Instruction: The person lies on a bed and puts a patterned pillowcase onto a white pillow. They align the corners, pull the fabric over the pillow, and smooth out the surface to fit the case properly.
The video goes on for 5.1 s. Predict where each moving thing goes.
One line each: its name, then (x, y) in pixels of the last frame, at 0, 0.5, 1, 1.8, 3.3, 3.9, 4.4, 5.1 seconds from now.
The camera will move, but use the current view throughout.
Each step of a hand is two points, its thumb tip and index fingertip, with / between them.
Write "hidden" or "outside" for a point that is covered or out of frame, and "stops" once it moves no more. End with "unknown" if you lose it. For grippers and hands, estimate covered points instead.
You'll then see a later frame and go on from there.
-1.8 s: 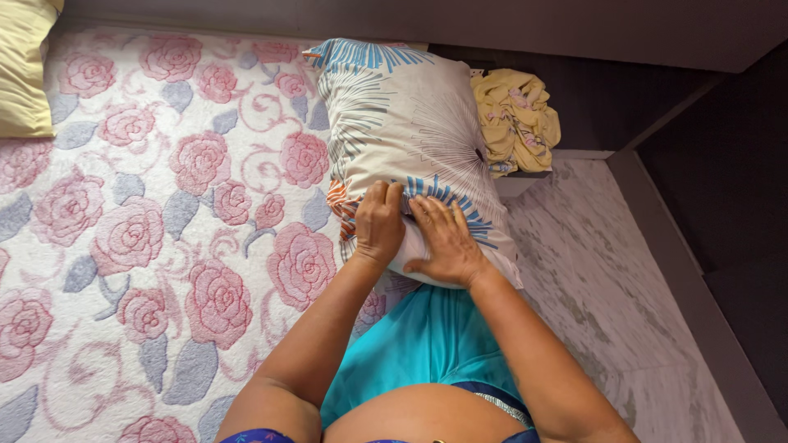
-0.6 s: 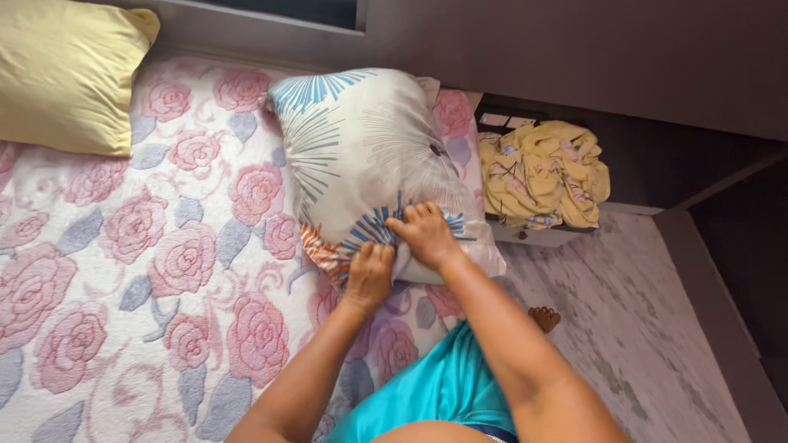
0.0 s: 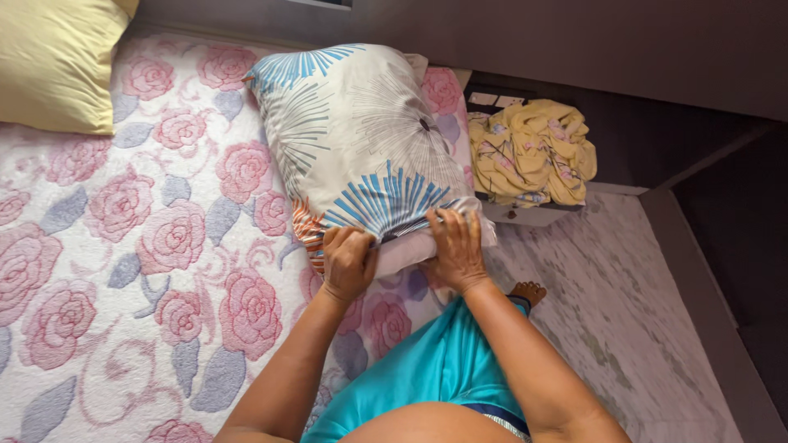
pillow in white pillowcase with blue starburst pattern: (363, 154) (370, 160) (364, 161) (362, 172) (359, 165) (358, 163) (356, 165) (356, 153)
left hand: (375, 245)/(374, 237) (412, 232)/(417, 226) (397, 243)/(398, 240) (444, 248)/(436, 236) (493, 192)/(498, 188) (458, 217)/(470, 203) (459, 220)/(470, 220) (459, 206)/(473, 196)
right hand: (421, 259)/(431, 212) (434, 230)/(425, 213) (445, 214)/(438, 200) (466, 239)/(472, 207) (446, 207)/(449, 196) (436, 257)/(447, 235) (426, 238)/(426, 224) (438, 226)/(429, 212)

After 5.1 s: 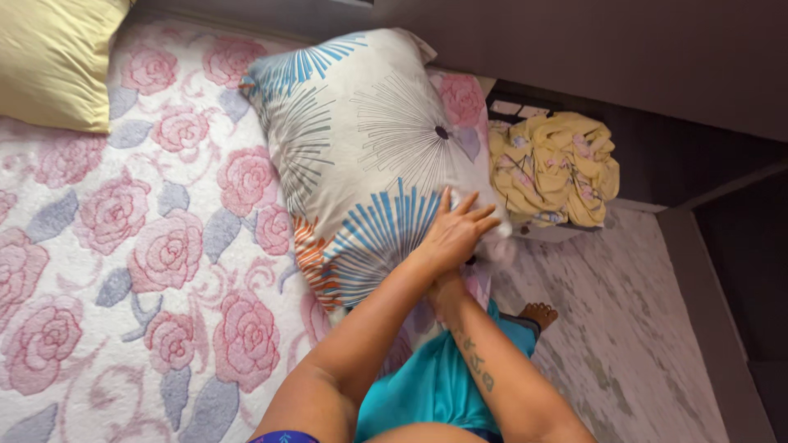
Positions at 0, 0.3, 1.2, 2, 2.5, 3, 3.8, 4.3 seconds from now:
pillow in white pillowcase with blue starburst pattern: (369, 162) (371, 166) (382, 168) (396, 161) (401, 167) (391, 162) (382, 173) (381, 179)
left hand: (477, 231)/(493, 222) (457, 257)/(482, 232) (449, 254)/(461, 239) (472, 249)/(471, 229) (469, 276)/(479, 257) (453, 244)/(477, 213) (500, 229)/(507, 205) (522, 249)/(530, 247)
right hand: (449, 245)/(440, 229) (461, 247)/(440, 236) (430, 263)/(433, 256) (466, 238)/(439, 230) (458, 239)/(446, 231) (463, 251)/(462, 229) (485, 247)/(495, 227) (476, 243)/(467, 226)

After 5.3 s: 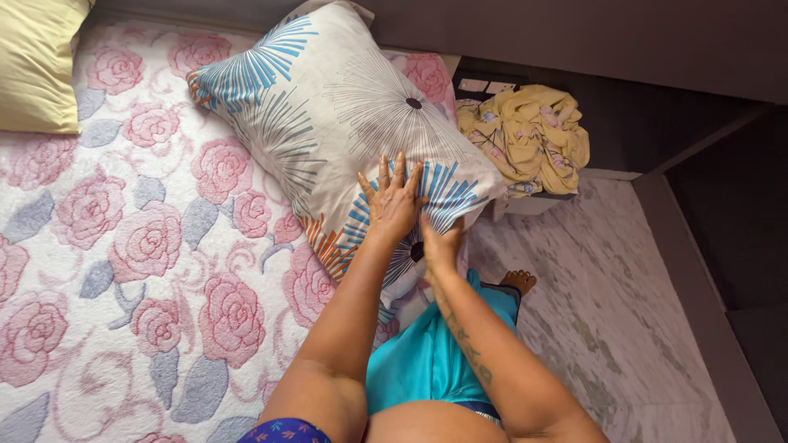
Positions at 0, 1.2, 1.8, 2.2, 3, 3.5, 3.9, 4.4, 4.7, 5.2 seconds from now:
pillow in white pillowcase with blue starburst pattern: (345, 145) (384, 130) (333, 198) (342, 199) (331, 201) (332, 198) (331, 202) (328, 207) (324, 203) (319, 202)
left hand: (425, 200)/(418, 165) (346, 154)/(357, 141) (360, 241)/(348, 198) (364, 211)/(350, 175) (326, 173)/(302, 144) (348, 176)/(333, 148) (348, 178)/(334, 151) (346, 181)/(331, 153) (342, 179)/(326, 152) (340, 176)/(324, 149)
right hand: (425, 216)/(448, 202) (447, 211)/(443, 165) (452, 218)/(437, 190) (356, 215)/(353, 178) (362, 186)/(360, 169) (358, 179)/(359, 146) (375, 173)/(382, 141) (415, 163)/(429, 141) (359, 240)/(356, 210) (417, 212)/(424, 181)

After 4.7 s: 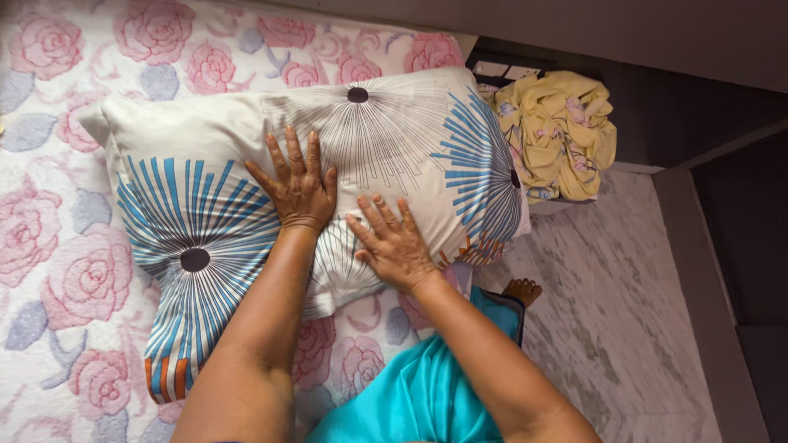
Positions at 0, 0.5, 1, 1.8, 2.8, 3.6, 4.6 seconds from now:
pillow in white pillowcase with blue starburst pattern: (310, 201) (304, 199) (297, 205) (268, 187) (270, 211) (278, 194) (335, 210)
left hand: (332, 168)/(313, 133) (330, 165)/(310, 130) (412, 269)/(414, 209) (378, 256)/(370, 192) (460, 214)/(450, 163) (415, 166)/(394, 118) (397, 175)/(376, 133)
right hand: (354, 250)/(350, 212) (423, 215)/(432, 177) (458, 204)/(510, 169) (454, 202)/(456, 207) (484, 180)/(481, 180) (514, 178)/(513, 178) (577, 182)/(579, 182)

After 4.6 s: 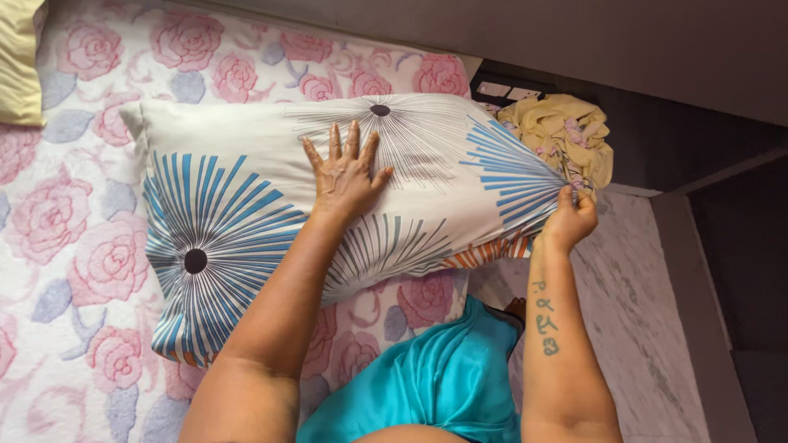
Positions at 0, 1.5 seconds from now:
left hand: (390, 170)/(373, 132) (370, 254)/(367, 201)
right hand: (559, 186)/(562, 187) (377, 237)/(375, 204)

